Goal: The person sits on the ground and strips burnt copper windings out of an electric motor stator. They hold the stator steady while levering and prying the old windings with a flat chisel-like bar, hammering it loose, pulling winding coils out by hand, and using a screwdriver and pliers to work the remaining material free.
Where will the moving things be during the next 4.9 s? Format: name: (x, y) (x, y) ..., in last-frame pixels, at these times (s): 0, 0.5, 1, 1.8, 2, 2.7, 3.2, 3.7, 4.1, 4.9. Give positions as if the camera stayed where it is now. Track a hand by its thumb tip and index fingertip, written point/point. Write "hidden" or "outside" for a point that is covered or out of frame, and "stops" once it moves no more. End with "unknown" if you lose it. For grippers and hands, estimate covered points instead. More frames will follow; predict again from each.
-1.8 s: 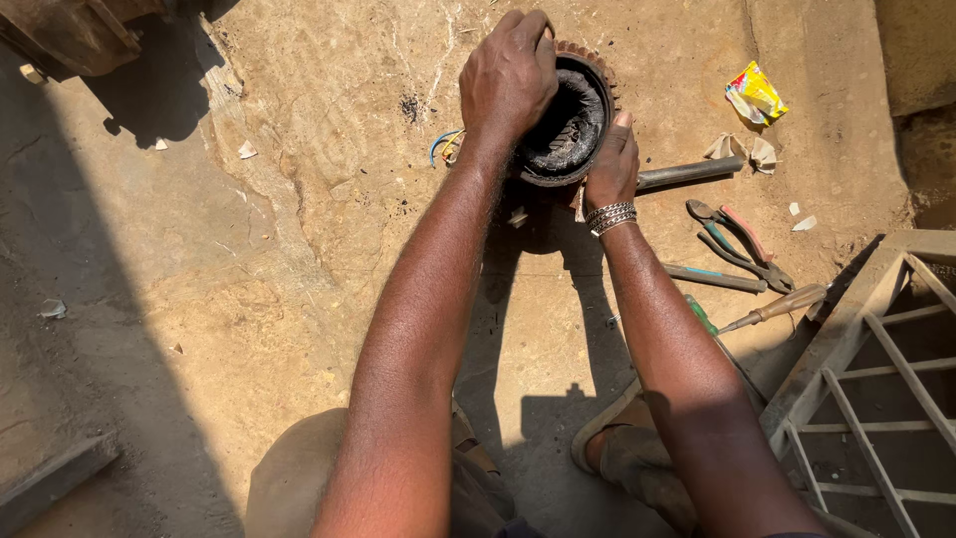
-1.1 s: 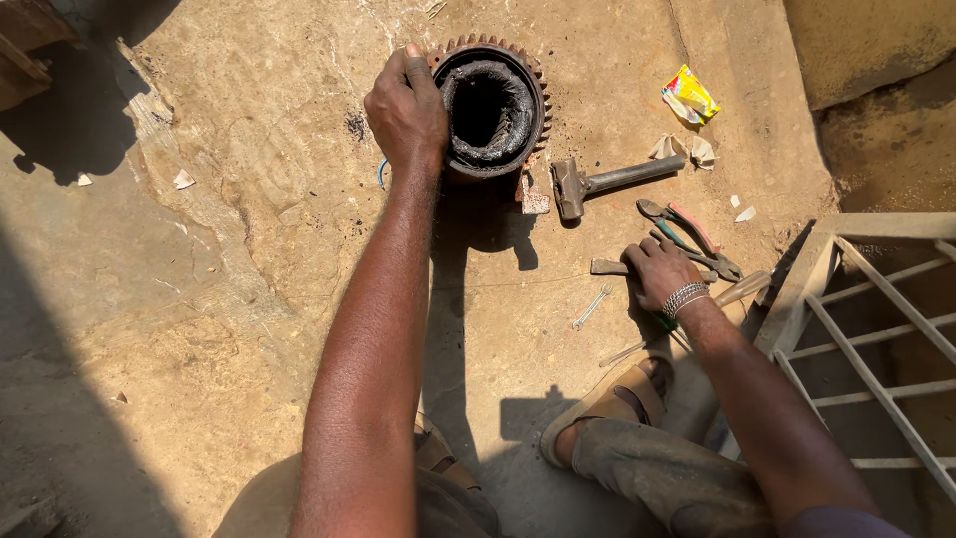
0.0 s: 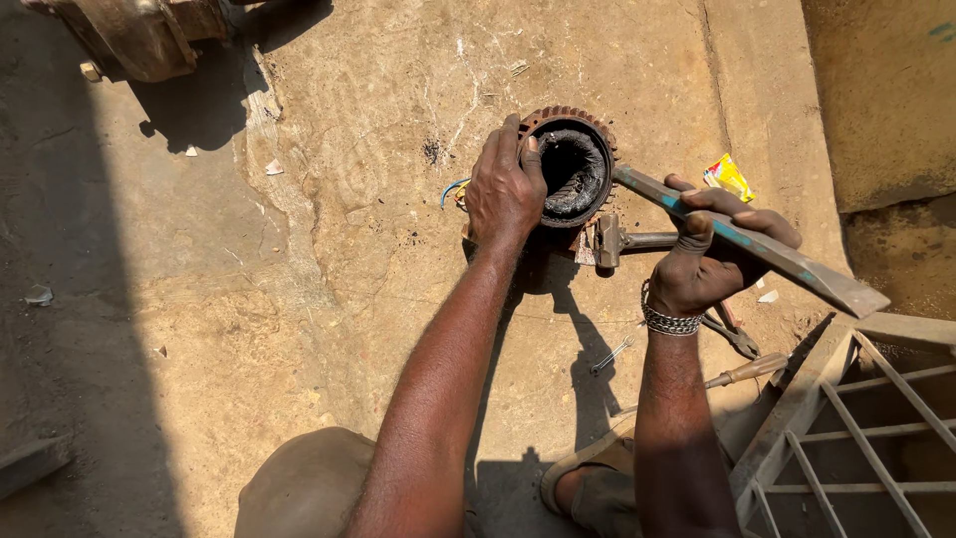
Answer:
rusty finned motor stator with burnt windings: (562, 170) (561, 170) (563, 172) (568, 178) (565, 175) (571, 178) (573, 177) (571, 175) (565, 176) (580, 176)
flat steel chisel with teal paint: (742, 241) (727, 226) (723, 180) (734, 171) (662, 128) (705, 196) (719, 216) (671, 173) (707, 220) (685, 180)
left hand: (531, 141)/(511, 117) (530, 142)/(510, 118) (531, 144)/(511, 120) (517, 146)/(510, 136) (517, 147)/(514, 138) (514, 152)/(517, 142) (508, 151)/(515, 142) (504, 151)/(512, 142) (501, 155)/(507, 145) (520, 148)/(523, 142)
right hand: (680, 206)/(720, 208) (667, 205)/(703, 205) (665, 168)/(698, 165) (652, 135)/(684, 130) (633, 125)/(667, 121) (648, 152)/(681, 143) (640, 168)/(675, 158) (614, 156)/(643, 146) (645, 179)/(667, 174) (699, 190)/(692, 171)

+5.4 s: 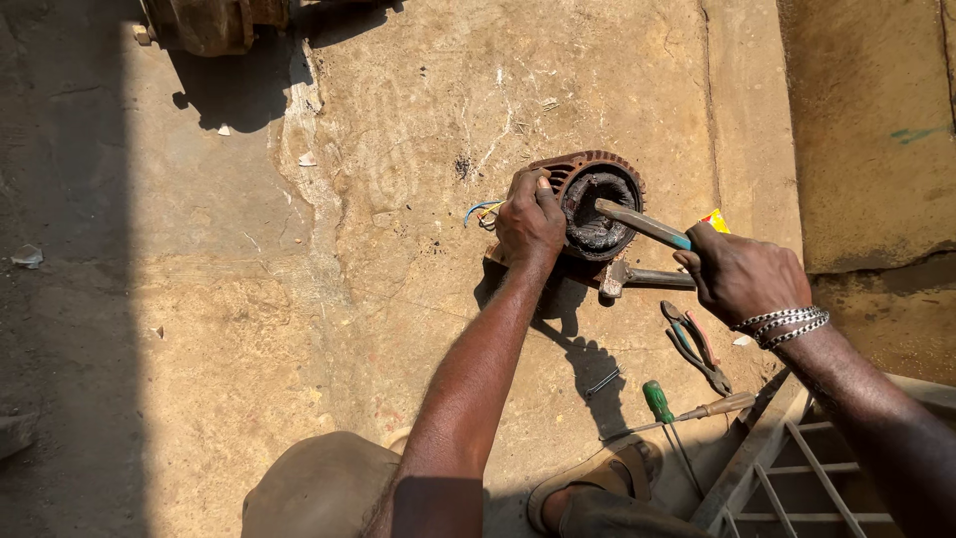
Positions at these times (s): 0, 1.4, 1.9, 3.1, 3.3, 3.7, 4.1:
rusty finned motor stator with burnt windings: (592, 211) (576, 213) (571, 214) (557, 213) (554, 214) (545, 215) (542, 214)
flat steel chisel with teal paint: (684, 242) (670, 310) (664, 217) (640, 298) (565, 287) (549, 291) (555, 280)
left hand: (539, 178)/(541, 174) (522, 184)/(524, 178) (518, 190)/(519, 181) (497, 185)/(500, 178) (491, 185)/(497, 178) (485, 185)/(491, 178) (483, 185)/(490, 180)
right hand: (685, 255)/(709, 259) (671, 280)/(675, 266) (678, 242)/(700, 244) (631, 319)/(595, 313) (574, 287)/(546, 296) (593, 288)/(563, 300) (573, 280)/(548, 297)

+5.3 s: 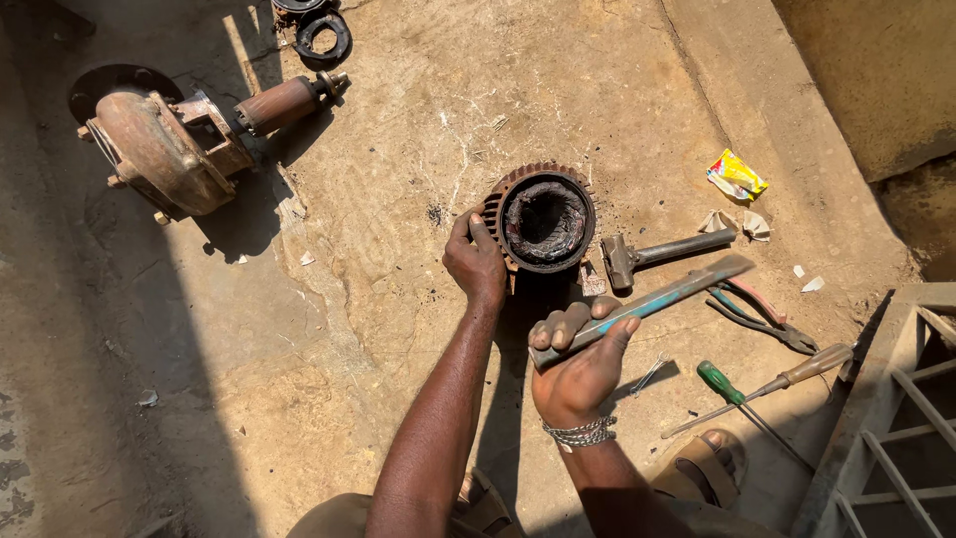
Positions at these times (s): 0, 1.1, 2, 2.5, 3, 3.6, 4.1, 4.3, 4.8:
rusty finned motor stator with burnt windings: (542, 221) (571, 215) (571, 210) (571, 212) (572, 210) stops
flat steel chisel with teal paint: (642, 308) (657, 254) (665, 229) (685, 293) (660, 238) (684, 211) (709, 226) (674, 235) (676, 238)
left hand: (473, 220)/(477, 210) (505, 200)/(511, 184) (505, 203)/(509, 187) (511, 199)/(515, 184) (511, 194)/(517, 177) stops
right hand: (625, 313)/(583, 310) (639, 235)/(659, 203) (651, 237)/(687, 211) (647, 286)/(670, 248) (677, 243)/(703, 223) (696, 229)/(726, 229) (693, 221)/(710, 215) (690, 242)/(711, 232) (697, 239)/(715, 240)

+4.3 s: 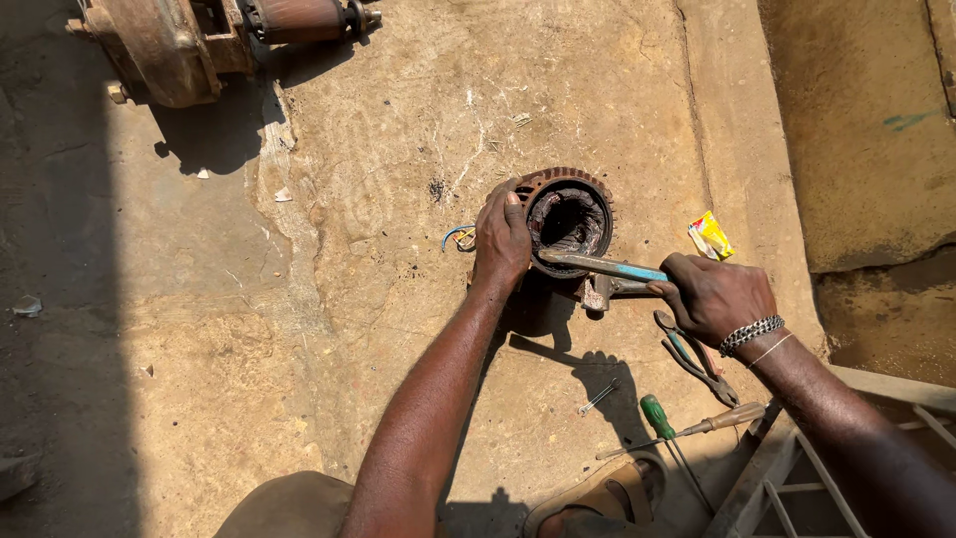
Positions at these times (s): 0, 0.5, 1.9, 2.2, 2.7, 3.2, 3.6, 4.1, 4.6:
rusty finned motor stator with burnt windings: (563, 224) (565, 225) (526, 228) (523, 227) (539, 227) (550, 226) stops
flat steel chisel with teal paint: (645, 273) (646, 278) (609, 332) (586, 325) (615, 272) (589, 265) (597, 278) stops
left hand: (509, 194)/(510, 180) (514, 196)/(515, 183) (470, 197)/(483, 183) (466, 197)/(479, 183) (524, 212)/(491, 186) (537, 217)/(516, 180) (524, 212)/(525, 191) (531, 198)/(526, 193) (543, 221)/(557, 189)
right hand: (659, 283)/(677, 280) (665, 282)/(677, 288) (581, 318)/(547, 310) (561, 318)/(528, 317) (595, 296)/(577, 285) (575, 283)/(560, 295) (577, 284)/(566, 296) (592, 286)/(575, 301) (589, 296)/(571, 310)

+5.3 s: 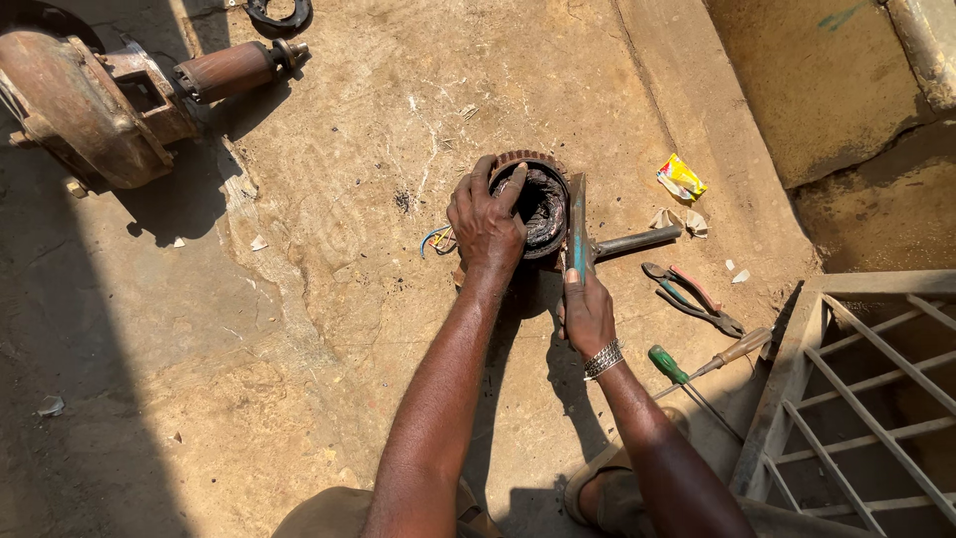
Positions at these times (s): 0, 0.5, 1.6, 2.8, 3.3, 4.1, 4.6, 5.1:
rusty finned motor stator with burnt windings: (523, 206) (522, 207) (522, 208) (539, 202) stops
flat steel chisel with teal paint: (577, 257) (573, 256) (595, 275) (611, 247) (593, 270) (552, 284) (542, 297) (603, 231)
left hand: (502, 213)/(521, 172) (517, 195)/(507, 167) (524, 199)/(546, 177) (474, 154)/(488, 152) (480, 153)/(495, 156) (469, 159)/(486, 160) stops
right hand: (577, 269)/(566, 289) (569, 269)/(569, 276) (592, 286)/(592, 303) (608, 265)/(614, 284) (593, 274)/(569, 295) (553, 280)/(531, 296) (554, 292)/(535, 304) (578, 259)/(575, 260)

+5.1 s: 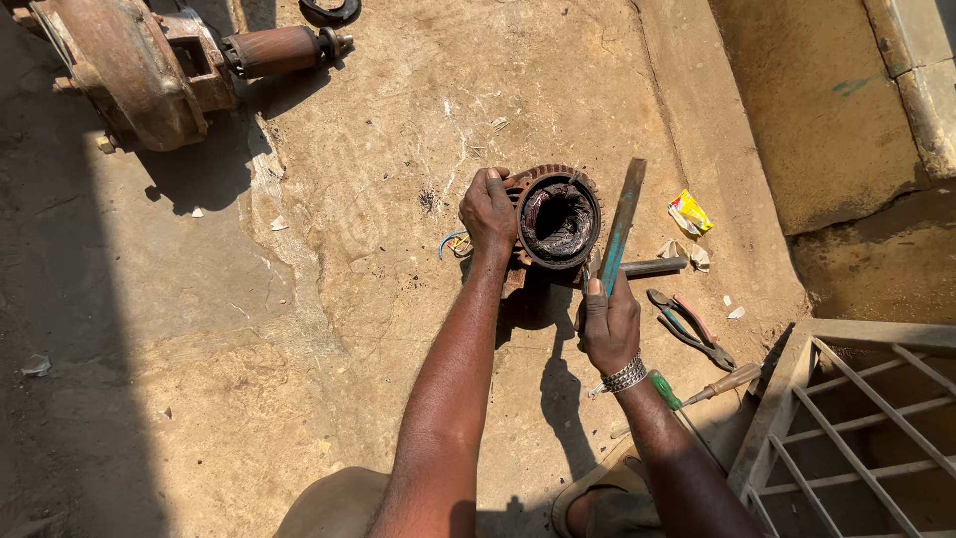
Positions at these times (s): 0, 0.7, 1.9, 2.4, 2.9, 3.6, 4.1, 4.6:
rusty finned motor stator with burnt windings: (553, 220) (548, 219) (548, 215) (552, 215) (551, 215) (533, 219) (507, 223) (501, 224)
flat steel chisel with teal paint: (614, 254) (584, 270) (597, 293) (582, 293) (610, 287) (540, 292) (504, 300) (541, 277)
left hand: (488, 170)/(502, 174) (497, 170)/(503, 173) (510, 155)/(510, 171) (485, 155)/(512, 168) (475, 160)/(507, 171) (456, 164)/(488, 178) (432, 169)/(456, 185) (495, 195)/(481, 183)
right hand: (588, 278)/(583, 279) (579, 292)/(581, 286) (598, 315)/(605, 314) (578, 308)/(558, 324) (609, 300)/(578, 311) (536, 298)/(513, 325) (497, 314)/(474, 337) (531, 300)/(510, 313)

